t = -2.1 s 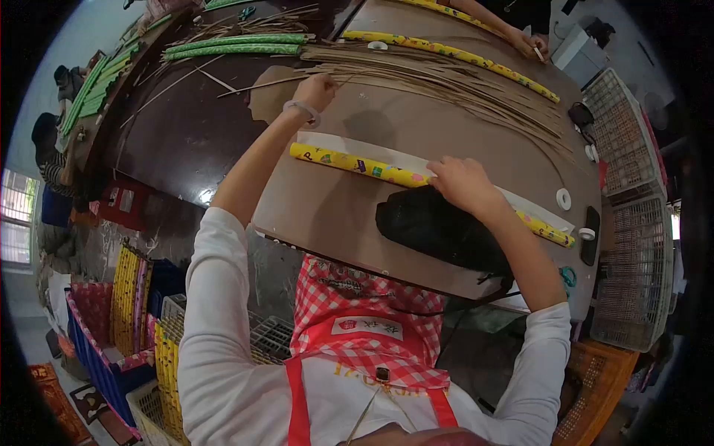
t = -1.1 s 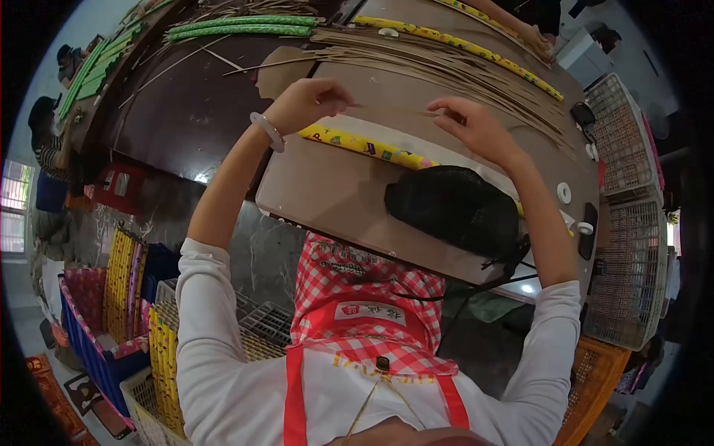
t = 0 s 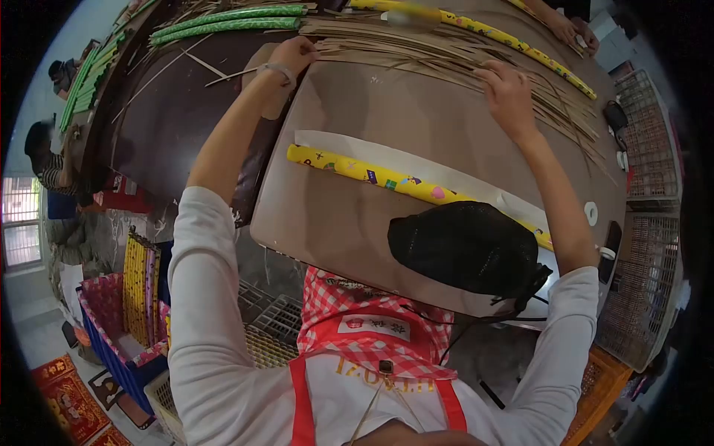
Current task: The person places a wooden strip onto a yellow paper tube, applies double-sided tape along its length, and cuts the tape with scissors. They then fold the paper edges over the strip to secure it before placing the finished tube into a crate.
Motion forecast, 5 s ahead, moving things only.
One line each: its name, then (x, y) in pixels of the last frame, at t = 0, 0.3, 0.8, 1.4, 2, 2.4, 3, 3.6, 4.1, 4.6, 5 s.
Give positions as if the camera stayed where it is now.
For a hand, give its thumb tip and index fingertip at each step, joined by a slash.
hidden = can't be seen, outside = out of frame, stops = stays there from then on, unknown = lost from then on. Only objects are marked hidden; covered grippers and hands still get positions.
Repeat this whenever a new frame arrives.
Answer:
long thin wooden strip: (402, 58) (403, 59) (349, 75) (478, 331) (451, 261) (432, 237) (442, 195) (468, 231) (451, 184) (452, 196) (456, 196)
left hand: (319, 56)/(312, 50) (255, 54)/(254, 49) (64, 178)/(67, 175) (273, 200)/(277, 193) (308, 208)/(301, 221) (272, 181)/(282, 181) (272, 132)/(270, 125) (252, 177)/(254, 170) (282, 140)/(286, 136) (282, 141)/(279, 136) (281, 146)/(280, 138)
right hand: (488, 83)/(480, 71) (368, 55)/(365, 24) (549, 148)/(546, 126) (584, 384)/(589, 378) (570, 295)/(567, 304) (557, 292)/(555, 298) (572, 234)/(565, 240) (541, 286)/(525, 263) (535, 206)/(532, 215) (525, 213)/(518, 222) (526, 215)/(515, 218)

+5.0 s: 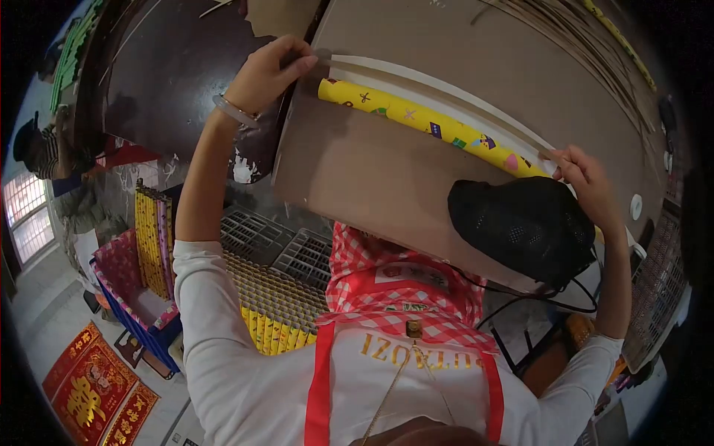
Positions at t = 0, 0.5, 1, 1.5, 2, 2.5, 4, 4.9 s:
long thin wooden strip: (502, 127) (500, 130) (507, 134) (510, 136) (514, 138) (516, 139) (535, 151) (526, 147)
left hand: (310, 63)/(308, 56) (319, 61)/(304, 48) (328, 64)/(312, 51) (333, 65)/(316, 52) (339, 65)/(322, 52) (342, 65)/(323, 52) (337, 67)/(324, 54) (325, 64)/(310, 50)
right hand: (562, 159)/(551, 159) (567, 160)/(559, 166) (575, 170)/(573, 183) (579, 175)/(579, 186) (581, 175)/(582, 186) (583, 177)/(582, 188) (567, 174)/(568, 177) (556, 169)/(558, 174)

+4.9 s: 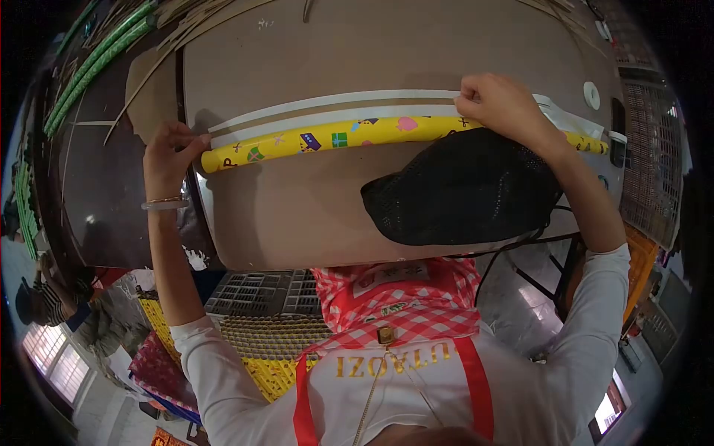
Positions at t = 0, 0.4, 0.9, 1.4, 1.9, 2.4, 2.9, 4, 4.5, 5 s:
long thin wooden strip: (413, 101) (402, 102) (403, 102) (402, 97) (403, 95) (389, 96) (422, 95) (431, 95) (435, 96) (438, 98)
white double-sided tape roll: (617, 137) (617, 137) (617, 137) (617, 137) (617, 137) (617, 137) (617, 137) (617, 137) (604, 131) (606, 133)
left hand: (203, 138)/(188, 132) (206, 140)/(182, 132) (186, 148)/(177, 141) (335, 104)/(328, 95) (379, 95)/(374, 72) (235, 112)/(221, 86) (412, 87)/(403, 81) (400, 93)/(397, 83) (405, 95)/(403, 83) (404, 97)/(401, 84)
right hand: (464, 102)/(472, 104) (458, 101)/(466, 102) (458, 102)/(468, 103) (451, 99)/(458, 96) (437, 96)/(444, 92) (431, 97)/(440, 90) (429, 95)/(440, 87) (548, 100)/(548, 96) (623, 127)/(622, 122) (503, 104)/(509, 103)

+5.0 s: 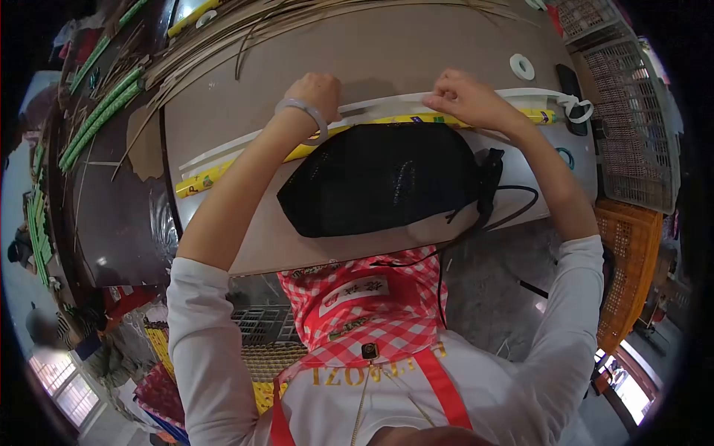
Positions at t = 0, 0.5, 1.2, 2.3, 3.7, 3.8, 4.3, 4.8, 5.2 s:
long thin wooden strip: (363, 110) (362, 113) (363, 113) (352, 109) (331, 123) (325, 127) (369, 114) (375, 116) (354, 117)
left hand: (334, 117)/(328, 106) (334, 117)/(328, 106) (334, 119)/(331, 108) (335, 119)/(327, 101) (313, 129)/(298, 104) (309, 133)/(292, 113) (376, 107)/(377, 99) (381, 108)/(395, 109) (389, 110)/(406, 107)
right hand: (428, 99)/(441, 97) (488, 96)/(492, 94) (484, 98)/(492, 96) (379, 107)/(389, 93) (451, 125)/(434, 118) (449, 123)/(431, 119) (448, 122)/(430, 116) (449, 125)/(428, 114) (473, 115)/(467, 99)

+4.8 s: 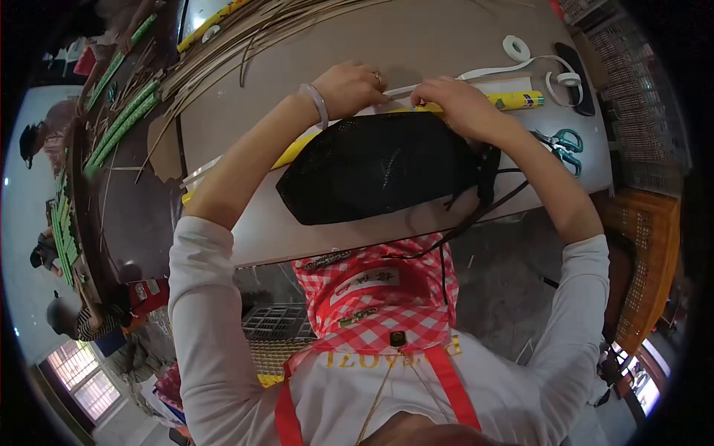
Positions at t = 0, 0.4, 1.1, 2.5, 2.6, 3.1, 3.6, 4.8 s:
long thin wooden strip: (368, 108) (348, 110) (361, 109) (357, 106) (353, 107) (347, 110) (347, 113) (384, 97)
left hand: (373, 100)/(388, 100) (381, 101)/(398, 97) (376, 102)/(408, 102) (378, 106)/(409, 98) (377, 106)/(410, 99) (379, 107)/(411, 101) (379, 106)/(412, 100) (442, 81)/(455, 84)
right hand: (443, 110)/(419, 101) (465, 98)/(457, 83) (477, 72)/(485, 72) (481, 71)/(484, 67) (476, 79)/(483, 74) (478, 84)/(488, 84) (479, 84)/(491, 84) (485, 82)/(493, 77)

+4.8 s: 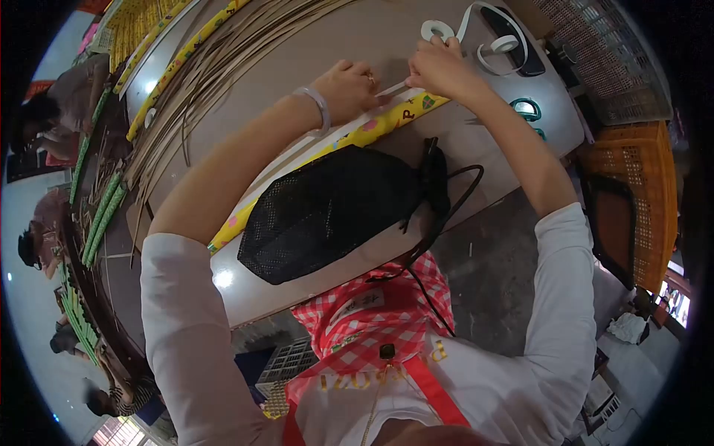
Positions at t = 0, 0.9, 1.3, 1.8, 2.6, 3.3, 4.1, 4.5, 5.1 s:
long thin wooden strip: (312, 137) (317, 141) (316, 135) (318, 134) (332, 131) (336, 127) (339, 129) (327, 133) (281, 162)
yellow patterned paper tube: (315, 159) (315, 159) (315, 159) (315, 159) (315, 159) (315, 159) (315, 159) (315, 159) (287, 170)
left hand: (362, 101)/(378, 99) (387, 100)/(398, 95) (389, 93)/(401, 94) (388, 91)/(409, 96) (402, 96)/(419, 91) (404, 97)/(421, 90) (372, 87)/(376, 91) (280, 155)/(291, 147) (190, 265)/(182, 251)
right hand: (410, 84)/(419, 74) (422, 67)/(425, 66) (438, 62)/(430, 60) (443, 52)/(436, 50) (449, 31)/(444, 29) (478, 47)/(469, 45) (470, 62)/(463, 62) (434, 61)/(423, 60) (438, 82)/(422, 66)

